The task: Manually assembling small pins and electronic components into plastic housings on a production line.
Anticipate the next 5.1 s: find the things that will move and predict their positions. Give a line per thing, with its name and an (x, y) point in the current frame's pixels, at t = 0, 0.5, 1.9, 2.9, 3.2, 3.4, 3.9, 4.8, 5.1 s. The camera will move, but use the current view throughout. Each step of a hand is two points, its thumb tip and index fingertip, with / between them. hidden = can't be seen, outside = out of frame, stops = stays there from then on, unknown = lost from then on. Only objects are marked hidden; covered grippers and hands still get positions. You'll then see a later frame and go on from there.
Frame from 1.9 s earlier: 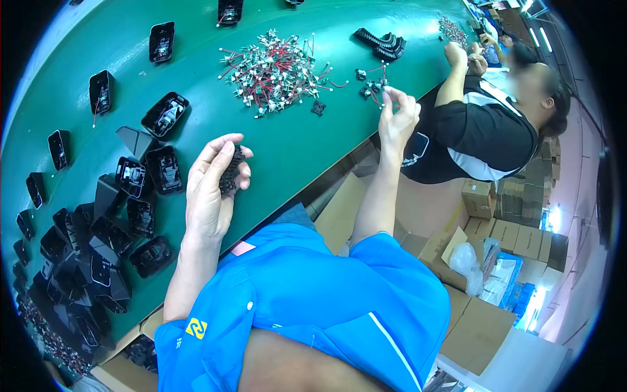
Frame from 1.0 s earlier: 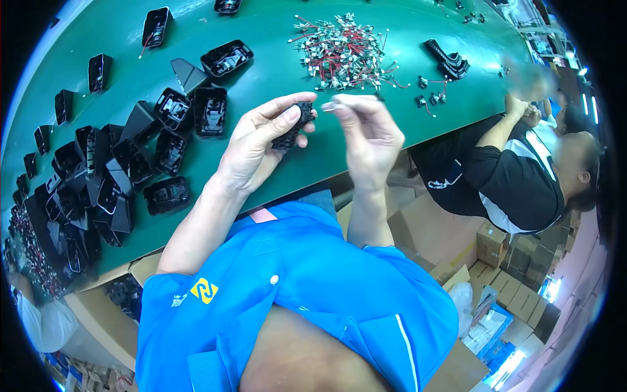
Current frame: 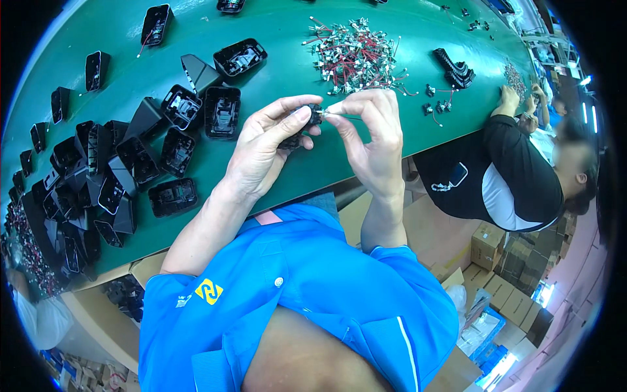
small component with red wire: hidden hidden (416, 78) (324, 113) (321, 110) (322, 111) (315, 116) (322, 117) (422, 98)
left hand: (307, 113)/(317, 99) (307, 115)/(316, 100) (306, 112)/(317, 101) (305, 114)/(318, 99) (302, 109)/(315, 97) (303, 109)/(317, 99) (302, 114)/(315, 102) (299, 113)/(306, 111) (302, 109)/(309, 105)
right hand: (331, 117)/(336, 109) (321, 126)/(326, 117) (408, 88)/(417, 82) (326, 121)/(327, 109) (326, 120)/(329, 111) (326, 120)/(330, 111) (319, 127)/(323, 116) (320, 130)/(325, 106) (408, 104)/(422, 94)

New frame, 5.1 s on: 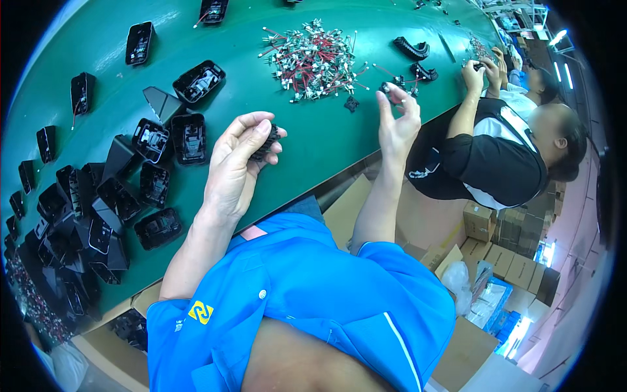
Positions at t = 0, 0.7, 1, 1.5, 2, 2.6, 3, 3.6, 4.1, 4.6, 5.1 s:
small black plastic plate: (352, 104) (350, 108) (342, 125) (313, 125) hidden hidden hidden hidden hidden hidden hidden
small component with red wire: hidden hidden hidden hidden (343, 57) (366, 50) (291, 112) (276, 122) (276, 119) (276, 121) (271, 125)
left hand: (265, 124)/(272, 118) (266, 124)/(279, 117) (276, 130)/(289, 124) (275, 132)/(290, 127) (267, 127)/(284, 118) (250, 120)/(268, 102) (251, 124)/(269, 106) (254, 125)/(272, 112) (255, 124)/(272, 120) (257, 124)/(273, 123) (254, 125)/(268, 119)
right hand: (373, 97)/(386, 85) (346, 116)/(357, 105) (329, 123)/(339, 110) (308, 138)/(317, 104) (346, 67)/(353, 49) (362, 59)/(368, 43) (298, 115)/(302, 103) (279, 129)/(283, 126) (277, 130)/(283, 125) (280, 128)/(286, 123) (275, 132)/(283, 125)

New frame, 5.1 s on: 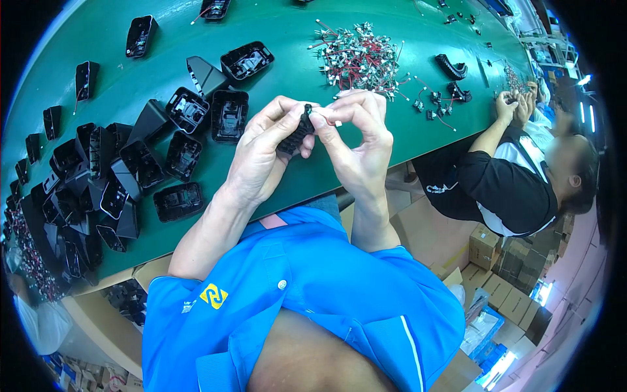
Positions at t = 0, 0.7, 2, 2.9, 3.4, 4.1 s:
stack of small black plastic plates: (296, 136) (302, 129) (304, 117) (306, 117) (303, 119) (298, 124)
small component with red wire: (313, 113) (438, 88) hidden hidden hidden hidden
small component with red wire: hidden hidden (378, 44) (326, 109) (325, 114) (389, 98)
left hand: (297, 109)/(312, 106) (303, 109)/(315, 106) (304, 113)/(313, 96) (305, 113)/(319, 95) (311, 117)/(319, 102) (312, 118)/(318, 108)
right hand: (316, 120)/(326, 115) (432, 91)/(445, 85) (376, 52)/(382, 41) (327, 118)/(333, 109) (329, 117)/(339, 115) (383, 106)/(396, 98)

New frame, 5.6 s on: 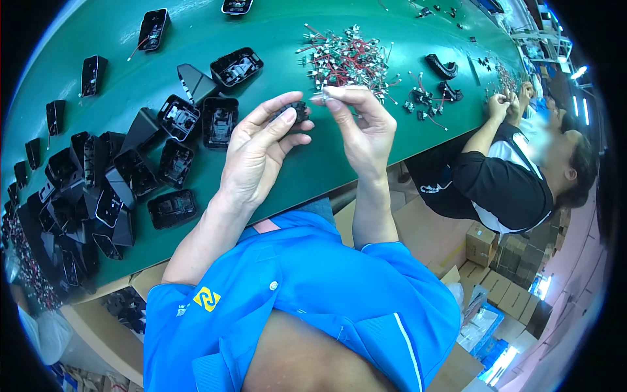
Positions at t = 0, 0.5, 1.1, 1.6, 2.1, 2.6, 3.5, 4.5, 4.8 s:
small component with red wire: (320, 97) (310, 110) (302, 116) (335, 108) hidden hidden hidden hidden hidden
small component with red wire: hidden hidden hidden hidden hidden (347, 35) (364, 42) (303, 107) (300, 108)
left hand: (288, 113)/(297, 95) (288, 115)/(298, 99) (291, 120)/(296, 102) (298, 123)/(300, 107) (298, 118)/(301, 100) (300, 122)/(305, 102) (291, 113)/(297, 91) (286, 113)/(295, 97) (283, 113)/(292, 100)
right hand: (321, 106)/(321, 100) (315, 116)/(320, 107) (307, 122)/(312, 116) (328, 123)/(341, 108) (362, 79)/(373, 62) (344, 48)/(347, 35) (367, 53)/(374, 38) (308, 114)/(311, 105) (303, 117)/(306, 109)

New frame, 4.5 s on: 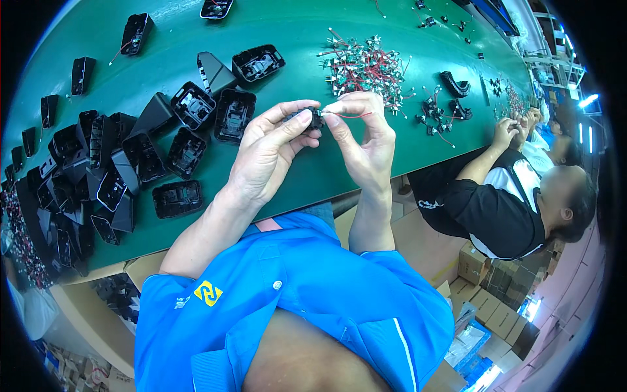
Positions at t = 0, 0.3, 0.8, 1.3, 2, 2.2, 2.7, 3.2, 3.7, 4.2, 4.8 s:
small component with red wire: hidden hidden hidden hidden (376, 52) (375, 46) (329, 88) (322, 117) (331, 107) (323, 116) (326, 123)
left hand: (305, 117)/(315, 102) (303, 116)/(312, 105) (304, 114)/(313, 106) (312, 118)/(314, 109) (311, 120)/(315, 110) (310, 120)/(315, 109) (308, 115)/(312, 100) (308, 121)/(313, 107) (309, 113)/(317, 98) (307, 119)/(315, 103) (316, 125)/(317, 107)
right hand: (327, 121)/(331, 112) (321, 123)/(325, 115) (316, 135)/(323, 120) (415, 105)/(434, 97) (367, 62)/(379, 48) (372, 56)/(382, 41) (335, 110)/(334, 85) (323, 127)/(322, 112) (331, 116)/(335, 107) (327, 121)/(332, 116) (324, 137)/(336, 120)

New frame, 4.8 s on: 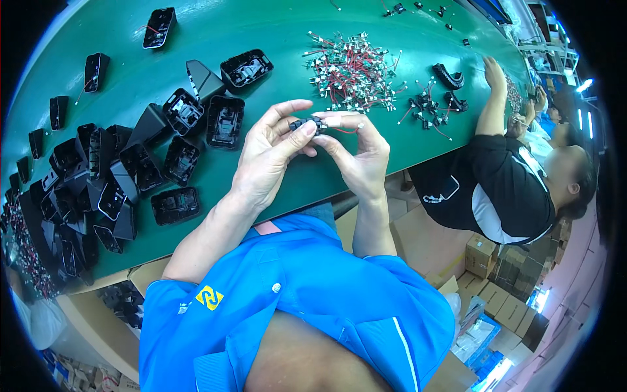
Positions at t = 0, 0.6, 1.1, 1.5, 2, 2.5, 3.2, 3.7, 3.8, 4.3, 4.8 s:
small component with red wire: hidden hidden (342, 89) (329, 93) (317, 112) (316, 120) hidden hidden hidden hidden hidden
small component with red wire: hidden hidden hidden (347, 119) (324, 180) (324, 180) (324, 180) (312, 185) (308, 187) (315, 151) (317, 123)
left hand: (309, 126)/(310, 109) (302, 123)/(306, 108) (303, 123)/(308, 105) (301, 117)/(309, 101) (297, 117)/(308, 103) (305, 121)/(312, 106) (295, 116)/(306, 107) (297, 118)/(307, 109) stops
right hand: (318, 139)/(329, 120) (362, 95)/(372, 81) (348, 95)/(352, 84) (337, 100)/(342, 90) (320, 119)/(322, 109) (315, 136)/(320, 121) (359, 143)/(373, 129) (315, 192)/(318, 179) (314, 196)/(317, 183) (314, 163)/(322, 148) (314, 131)/(317, 116)

